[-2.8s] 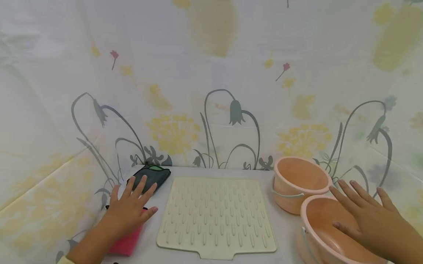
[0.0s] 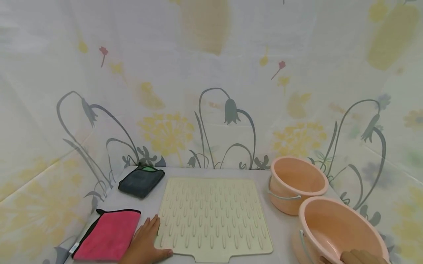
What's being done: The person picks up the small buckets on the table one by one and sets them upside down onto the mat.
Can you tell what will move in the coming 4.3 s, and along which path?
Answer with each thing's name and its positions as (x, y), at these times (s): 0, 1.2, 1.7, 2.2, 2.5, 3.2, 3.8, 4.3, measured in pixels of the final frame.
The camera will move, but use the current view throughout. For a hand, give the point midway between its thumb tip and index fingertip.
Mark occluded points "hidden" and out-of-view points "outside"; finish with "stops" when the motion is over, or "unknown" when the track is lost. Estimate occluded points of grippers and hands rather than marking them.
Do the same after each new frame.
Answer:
small pink plastic bucket: (337, 235) hidden hidden (270, 221) (260, 217) (242, 210) (226, 205) (216, 208)
left hand: (169, 235) (169, 234) (169, 234) (169, 234) (169, 230) (190, 205) (199, 200) (194, 201)

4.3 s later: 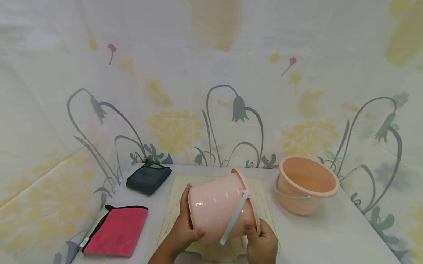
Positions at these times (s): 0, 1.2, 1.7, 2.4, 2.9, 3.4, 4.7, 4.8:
small pink plastic bucket: (223, 208) (196, 200) (188, 196) (178, 193) (178, 191) (183, 195) (194, 200) (195, 199)
left hand: (202, 200) (178, 200) (169, 196) (163, 190) (171, 182) (184, 177) (211, 180) (211, 180)
right hand: (248, 221) (248, 220) (265, 235) (269, 239) stops

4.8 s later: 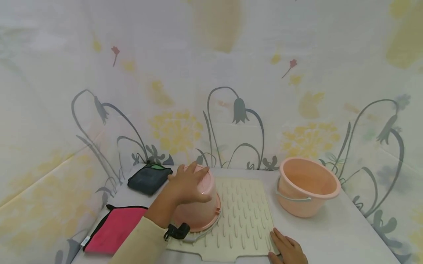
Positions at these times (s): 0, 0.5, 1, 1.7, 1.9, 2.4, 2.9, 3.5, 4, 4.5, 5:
left hand: (211, 180) (213, 180) (211, 179) (187, 184) (181, 189) (176, 206) (177, 223) (176, 232) stops
right hand: (269, 242) (269, 243) (270, 242) (270, 241) (270, 242) (270, 241) (277, 224) (287, 209) (304, 194) (304, 186) (301, 198)

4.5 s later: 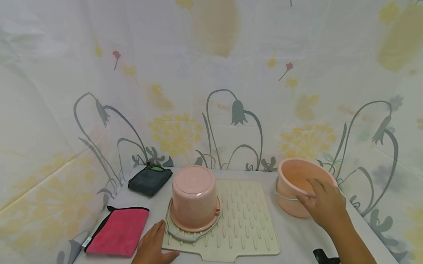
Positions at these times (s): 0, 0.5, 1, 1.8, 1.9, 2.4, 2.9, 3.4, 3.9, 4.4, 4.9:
small pink plastic bucket: (305, 186) (305, 186) (307, 186) (309, 187) (309, 186) (301, 185) (291, 187) (282, 194) (274, 197) (266, 201) (262, 203)
left hand: (175, 236) (174, 235) (175, 235) (175, 235) (175, 235) (175, 235) (175, 235) (174, 228) (171, 214) (191, 207) (214, 205)
right hand: (302, 186) (299, 197) (300, 198) (301, 199) (301, 199) (298, 199) (292, 200) (290, 208) (289, 213) (288, 218) (287, 219)

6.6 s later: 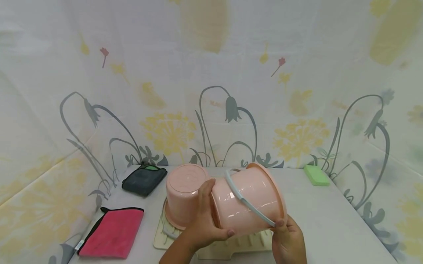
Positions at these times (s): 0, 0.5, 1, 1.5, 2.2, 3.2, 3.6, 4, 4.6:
left hand: (226, 203) (229, 202) (234, 197) (241, 192) (251, 184) (256, 180) (257, 182) (252, 175) unknown
right hand: (275, 215) (274, 211) (270, 228) (266, 242) stops

